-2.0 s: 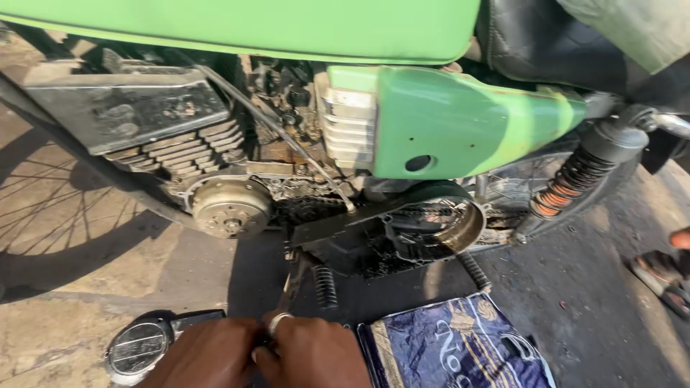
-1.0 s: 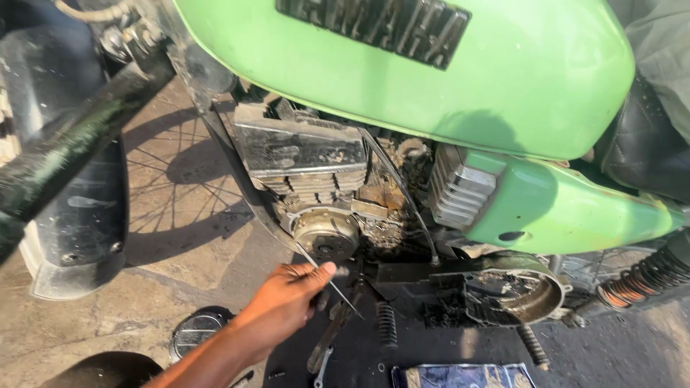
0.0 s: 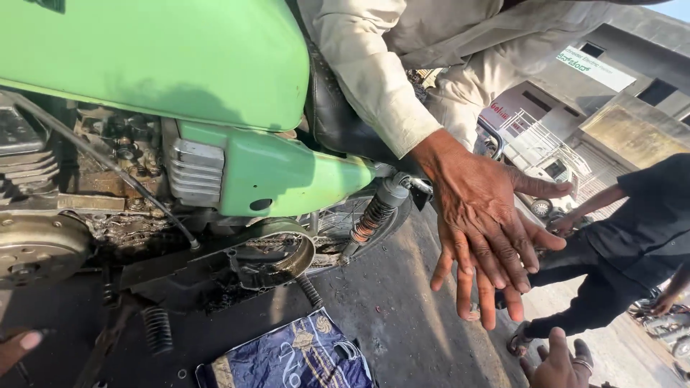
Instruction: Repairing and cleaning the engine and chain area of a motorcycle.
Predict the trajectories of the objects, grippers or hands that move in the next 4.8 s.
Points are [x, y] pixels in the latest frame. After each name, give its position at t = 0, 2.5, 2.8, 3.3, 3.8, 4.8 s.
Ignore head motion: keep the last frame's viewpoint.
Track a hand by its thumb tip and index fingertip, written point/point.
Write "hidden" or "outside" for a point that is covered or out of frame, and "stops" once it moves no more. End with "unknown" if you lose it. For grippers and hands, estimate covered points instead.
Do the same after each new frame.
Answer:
thin metal push rod: [22, 369] [49, 302] [41, 303] [63, 302] outside [58, 311]
grey cleaning rag: hidden hidden [103, 307] [96, 349] [131, 337] [63, 341]
left hand: [75, 313]/[73, 317] [64, 284]/[37, 338] [59, 299]/[81, 332] [69, 291]/[51, 337] outside [32, 284]/[71, 304]

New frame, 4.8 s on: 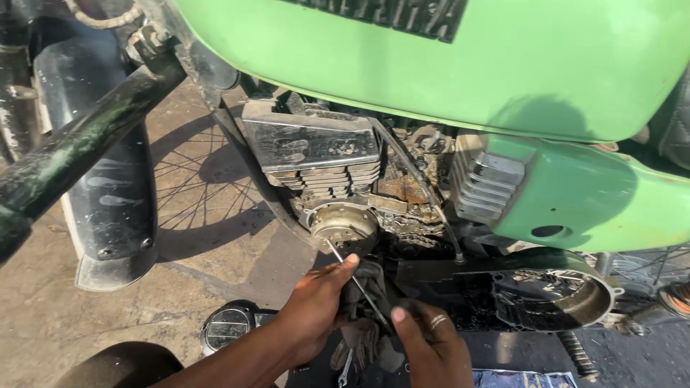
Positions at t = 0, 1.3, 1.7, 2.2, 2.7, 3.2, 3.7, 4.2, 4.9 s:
thin metal push rod: [358, 285] [341, 294] [386, 293] [345, 311] [374, 290] [345, 314] [357, 311] [395, 293] [452, 323]
grey cleaning rag: [364, 313] [329, 236] [380, 309] [345, 262] [379, 312] [339, 278] [349, 273] [390, 325] [422, 363]
left hand: [353, 262]/[368, 283] [327, 215]/[339, 226] [378, 299]/[387, 280] [347, 242]/[357, 245] [377, 291]/[381, 289] [340, 242]/[351, 255] [351, 251]/[365, 257] [389, 327]/[394, 327] [419, 365]/[415, 354]
right hand: [404, 307]/[396, 312] [359, 348]/[358, 356] [386, 332]/[381, 337] [349, 348]/[352, 353] [380, 346]/[380, 352] [354, 359]/[361, 361] [374, 348]/[376, 349] [421, 331]/[419, 329] [458, 319]/[452, 325]

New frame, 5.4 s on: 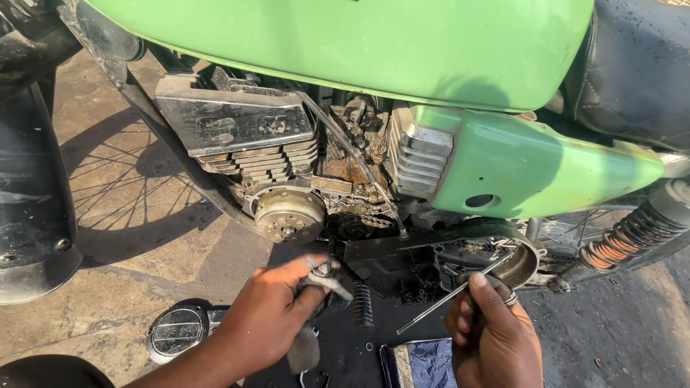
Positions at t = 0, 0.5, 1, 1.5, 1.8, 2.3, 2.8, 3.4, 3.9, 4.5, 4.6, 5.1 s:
thin metal push rod: [455, 292] [438, 305] [416, 315] [381, 325] [342, 362] [313, 303] [337, 280] [333, 262] [334, 260] [333, 252] [334, 254] [335, 245]
grey cleaning rag: [318, 296] [334, 324] [373, 368] [311, 304] [339, 319] [290, 256] [221, 203] [205, 198] [209, 199] [212, 198] [213, 199] [211, 193]
left hand: [321, 295]/[333, 283] [344, 311]/[349, 286] [379, 374]/[392, 342] [319, 274]/[326, 260] [343, 300]/[346, 278] [290, 235]/[294, 224] [210, 184]/[210, 172] [193, 173]/[194, 167] [199, 175]/[201, 168] [198, 172]/[200, 167] stops
right hand: [479, 278]/[475, 286] [465, 284]/[458, 301] [433, 290]/[419, 300] [385, 302]/[381, 318] [341, 335]/[336, 330] [323, 336]/[321, 339] [341, 317]/[339, 321] [331, 291]/[328, 296] [331, 292]/[327, 296] [336, 279]/[331, 285] [334, 283]/[330, 289] [341, 272]/[336, 278]

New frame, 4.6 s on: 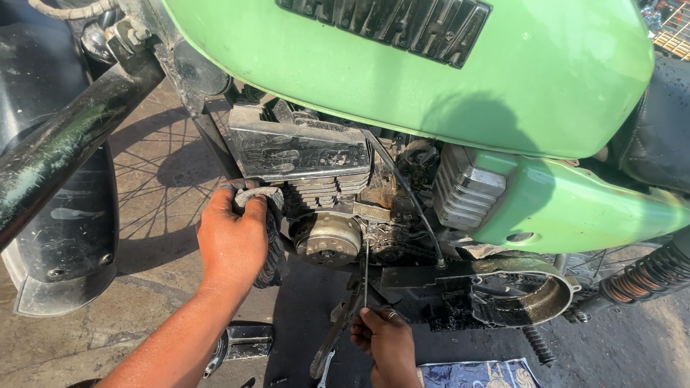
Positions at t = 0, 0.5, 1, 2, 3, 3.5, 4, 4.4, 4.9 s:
grey cleaning rag: [267, 224] [267, 218] [269, 224] [270, 221] [375, 336] [347, 366] [378, 372] [359, 361] hidden
left hand: [257, 197]/[257, 191] [255, 195]/[254, 187] [262, 198]/[261, 190] [263, 196]/[265, 189] [357, 324]/[361, 320] [357, 385]/[353, 382] [375, 370]/[370, 339] [358, 364]/[360, 352] outside/[372, 373]
right hand: [366, 308]/[360, 313] [373, 297]/[368, 303] [352, 308]/[367, 302] [334, 265]/[361, 259] unknown

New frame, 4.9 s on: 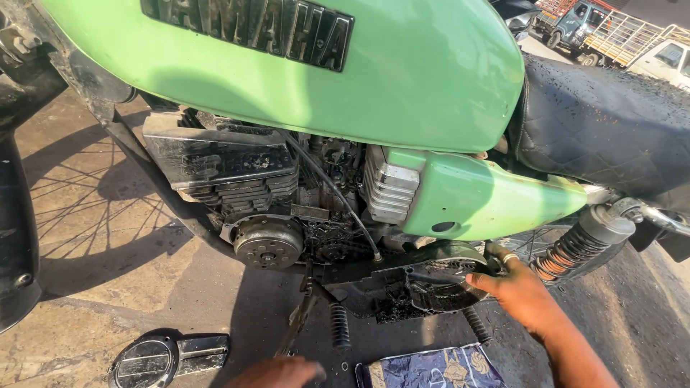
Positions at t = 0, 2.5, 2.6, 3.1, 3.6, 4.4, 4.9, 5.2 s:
black engine side cover: [410, 281] [314, 319] [316, 310] [319, 286] [310, 277] [305, 280] [309, 264] [308, 264]
left hand: [312, 387]/[318, 370] [272, 327]/[284, 269] [273, 321]/[285, 266] [276, 292]/[292, 249] [269, 289]/[280, 247] [251, 310]/[222, 294] [238, 285]/[223, 278] [240, 287]/[225, 275]
right hand: [472, 275]/[496, 244] [347, 354]/[376, 347] [361, 330]/[395, 316] [388, 279]/[390, 283] [373, 265]/[380, 260] [374, 264]/[385, 250] [375, 254]/[397, 242] [377, 254]/[395, 243]

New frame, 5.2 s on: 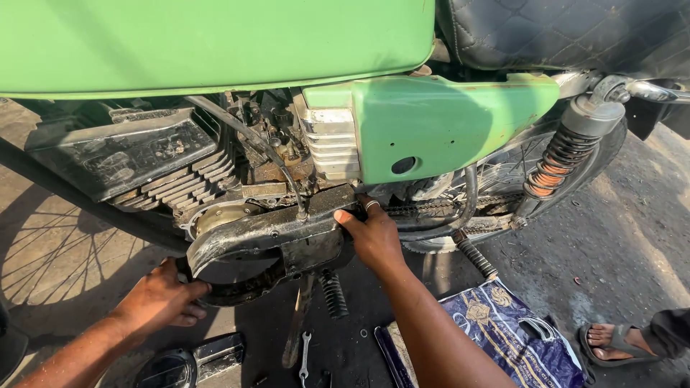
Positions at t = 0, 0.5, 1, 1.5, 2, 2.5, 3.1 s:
black engine side cover: [277, 242] [274, 242] [276, 239] [274, 228] [271, 222] stops
left hand: [206, 283]/[191, 276] [208, 275]/[198, 265] [205, 268]/[191, 259] [202, 257]/[182, 242] [204, 248]/[183, 238] [200, 250]/[170, 233] [197, 250]/[170, 235]
right hand: [337, 212]/[358, 197] [338, 212]/[362, 198] [327, 240]/[366, 199] [324, 240]/[361, 191] stops

